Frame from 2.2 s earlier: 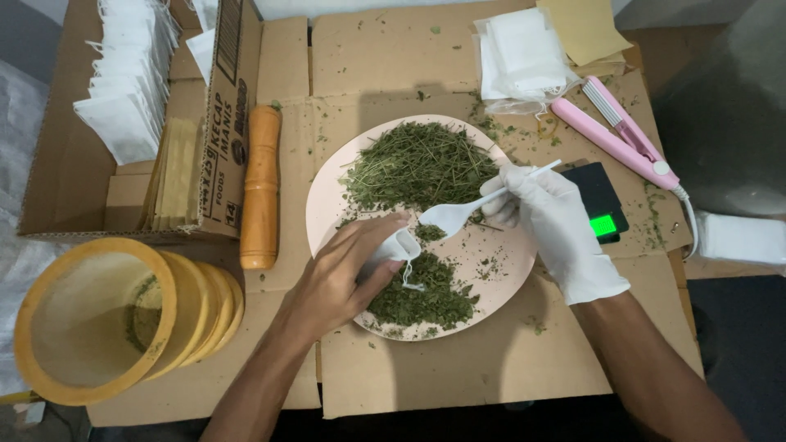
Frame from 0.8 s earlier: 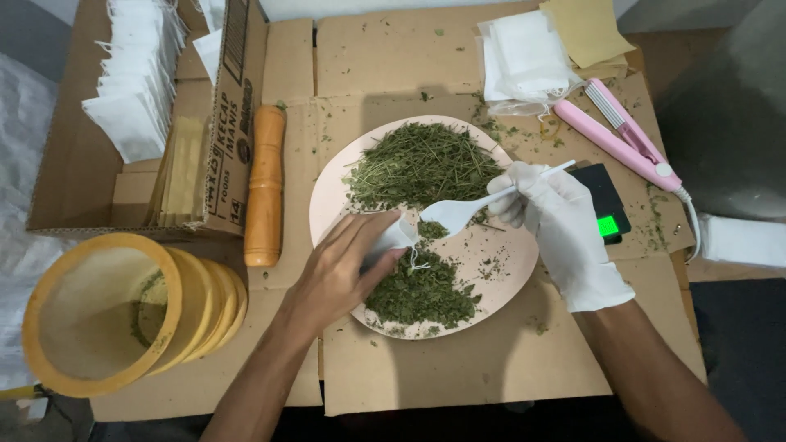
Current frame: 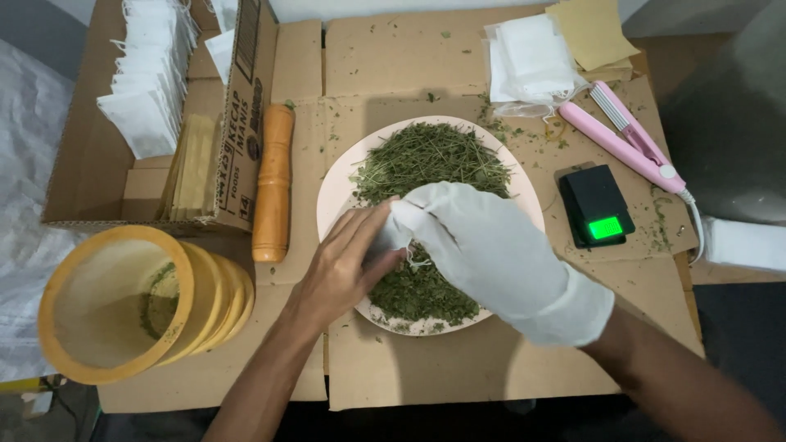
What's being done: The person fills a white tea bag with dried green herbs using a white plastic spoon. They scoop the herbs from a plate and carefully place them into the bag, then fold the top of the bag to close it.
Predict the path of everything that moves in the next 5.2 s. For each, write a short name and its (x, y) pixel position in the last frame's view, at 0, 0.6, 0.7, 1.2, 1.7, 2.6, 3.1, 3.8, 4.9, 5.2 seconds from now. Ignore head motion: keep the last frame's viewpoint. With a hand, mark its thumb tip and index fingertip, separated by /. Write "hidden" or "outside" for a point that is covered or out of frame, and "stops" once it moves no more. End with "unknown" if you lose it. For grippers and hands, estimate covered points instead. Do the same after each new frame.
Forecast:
white plastic spoon: (486, 202) (484, 202) (482, 201) (487, 237) (500, 215) (431, 207) (457, 216) (487, 228) (507, 207) (489, 225)
right hand: (407, 210)/(414, 217) (497, 183)/(486, 192) (493, 183)/(479, 194) (492, 212)/(484, 230) (513, 188)/(503, 199) (432, 183)/(422, 194) (393, 242)/(409, 227) (501, 206)/(488, 221) (518, 186)/(506, 205) (507, 202)/(490, 217)

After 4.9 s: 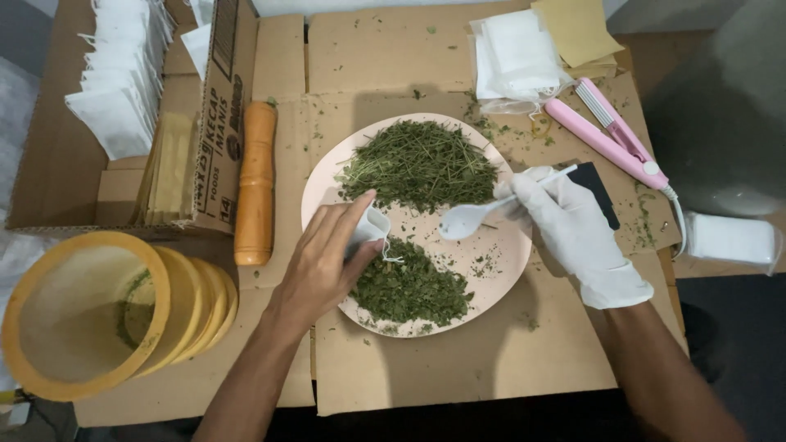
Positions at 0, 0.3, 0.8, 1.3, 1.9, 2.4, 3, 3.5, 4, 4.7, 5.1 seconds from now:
white plastic spoon: (496, 204) (479, 222) (475, 230) (468, 235) (522, 223) (485, 236) (477, 196) (464, 196) (450, 197) (478, 237) (483, 230)
left hand: (384, 245)/(373, 196) (384, 246)/(374, 196) (386, 245)/(375, 195) (385, 244)/(380, 197) (384, 242)/(377, 194) (386, 245)/(380, 196) (392, 254)/(389, 204) (385, 250)/(374, 200) (380, 246)/(369, 193) (383, 241)/(371, 195) (383, 244)/(374, 197)
right hand: (507, 183)/(495, 202) (496, 199)/(479, 214) (493, 205)/(478, 218) (482, 209)/(469, 225) (530, 193)/(524, 223) (497, 207)/(487, 225) (499, 160)/(481, 179) (389, 201)/(385, 213) (479, 174)/(456, 192) (480, 215)/(466, 219) (484, 198)/(472, 208)

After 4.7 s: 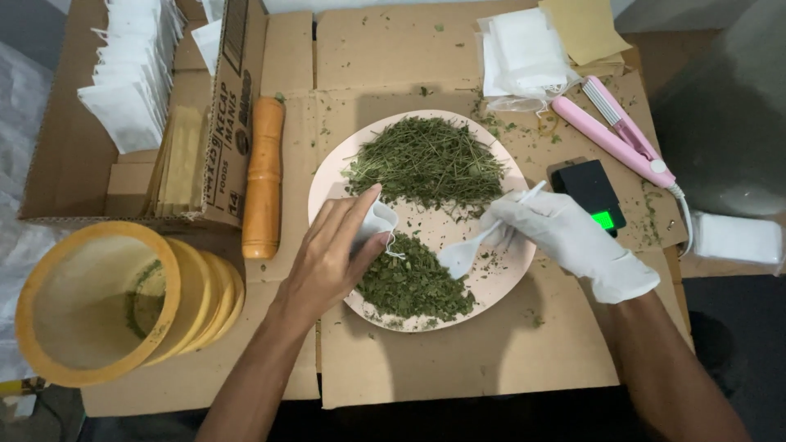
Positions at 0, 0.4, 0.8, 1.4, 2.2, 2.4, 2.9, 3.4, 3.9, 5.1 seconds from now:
white drawstring tea bag: (377, 221) (381, 222) (384, 228) (381, 223) (371, 221) (368, 218) (368, 220) (403, 199) (430, 187) (436, 198)
white plastic spoon: (485, 233) (491, 227) (496, 197) (427, 201) (451, 202) (478, 212) (471, 257) stops
left hand: (390, 237)/(379, 190) (390, 239)/(382, 192) (396, 245)/(387, 196) (394, 240)/(383, 193) (387, 232)/(374, 183) (386, 229)/(372, 183) (388, 230)/(375, 185) (418, 212)/(401, 157) (406, 178)/(410, 176) (425, 214)/(425, 209)
right hand: (487, 212)/(473, 215) (491, 195)/(479, 205) (522, 167)/(507, 174) (431, 185)/(418, 194) (456, 205)/(448, 195) (490, 198)/(488, 222) (518, 254)/(515, 231) (432, 194)/(424, 186) (398, 213)/(401, 187) (415, 242)/(415, 212)

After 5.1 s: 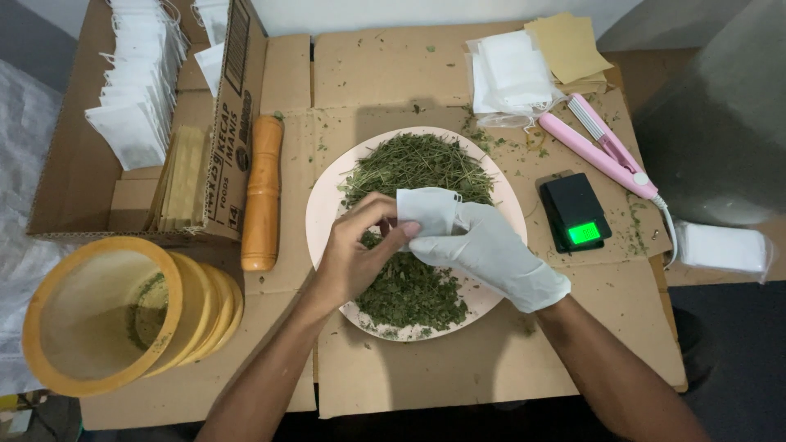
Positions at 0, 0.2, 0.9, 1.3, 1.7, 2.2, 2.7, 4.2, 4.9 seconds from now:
white drawstring tea bag: (426, 212) (411, 209) (386, 214) (377, 235) (381, 245) (389, 258) (405, 242) (411, 254) (397, 252)
white plastic spoon: (461, 268) (461, 268) (475, 240) (478, 212) (467, 229) (446, 245) (448, 242) (451, 252) (459, 256)
left hand: (415, 227)/(416, 222) (400, 215)/(405, 214) (391, 213)/(382, 203) (379, 224)/(386, 211) (387, 231)/(397, 223) (393, 243)/(409, 237) (400, 250)/(410, 219) (410, 256)/(418, 213) (396, 251)/(404, 213)
right hand: (406, 255)/(407, 225) (410, 255)/(413, 214) (483, 254)/(490, 247) (476, 215)/(467, 212) (467, 235)/(460, 224) (443, 253)/(439, 234) (452, 251)/(443, 231) (458, 262)/(450, 246) (467, 260)/(459, 248)

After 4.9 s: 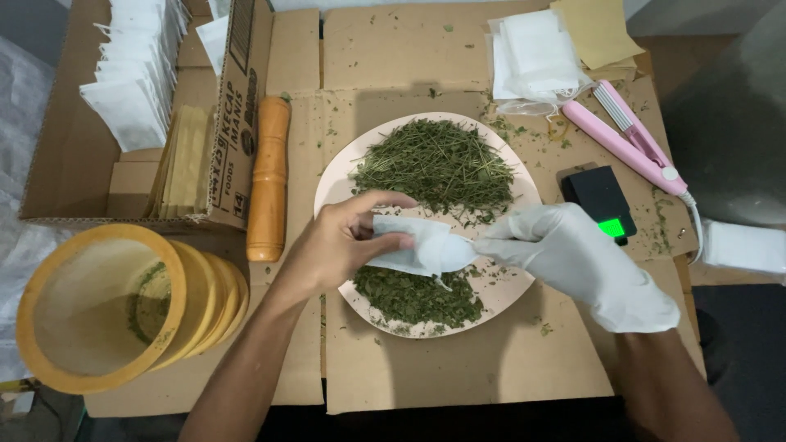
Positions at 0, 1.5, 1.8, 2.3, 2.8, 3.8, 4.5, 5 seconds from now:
white plastic spoon: (475, 249) (461, 249) (456, 247) (472, 248) (473, 243) (459, 241) (461, 236) (469, 244)
left hand: (410, 243)/(419, 202) (415, 239)/(426, 204) (420, 244)/(429, 198) (404, 240)/(414, 197) (400, 227)/(412, 187) (409, 225)/(424, 209) (401, 216)/(414, 198) (401, 220)/(416, 203)
right hand: (483, 254)/(475, 241) (472, 251)/(469, 246) (462, 248)/(462, 241) (478, 252)/(477, 235) (485, 244)/(479, 235) (465, 244)/(458, 230) (465, 242)/(464, 224) (474, 251)/(473, 235)

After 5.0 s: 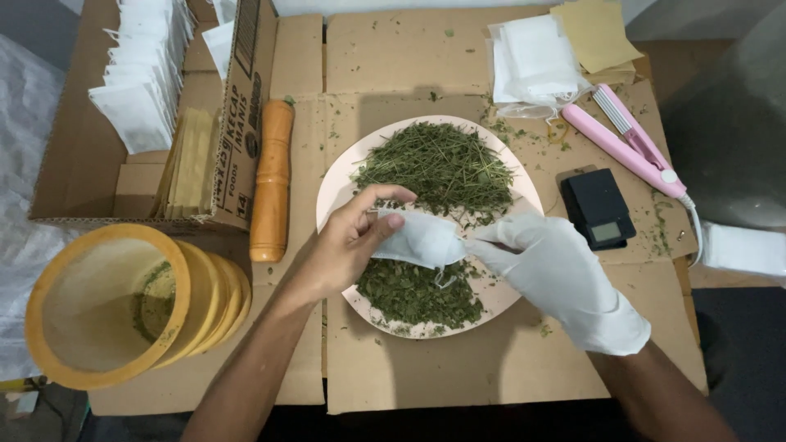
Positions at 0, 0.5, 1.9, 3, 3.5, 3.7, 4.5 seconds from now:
white drawstring tea bag: (413, 237) (417, 244) (396, 226) (415, 238) stops
white plastic spoon: (467, 244) (457, 246) (492, 236) (458, 244) (459, 242) (453, 246) (483, 254)
left hand: (399, 220)/(414, 203) (404, 223)/(418, 206) (389, 211)/(389, 181) (411, 230)/(416, 196) (409, 229)/(407, 179) stops
right hand: (472, 251)/(471, 235) (454, 253)/(456, 239) (499, 241)/(569, 245) (457, 253)/(451, 237) (467, 249)/(462, 236) (455, 252)/(452, 238) (488, 256)/(488, 241)

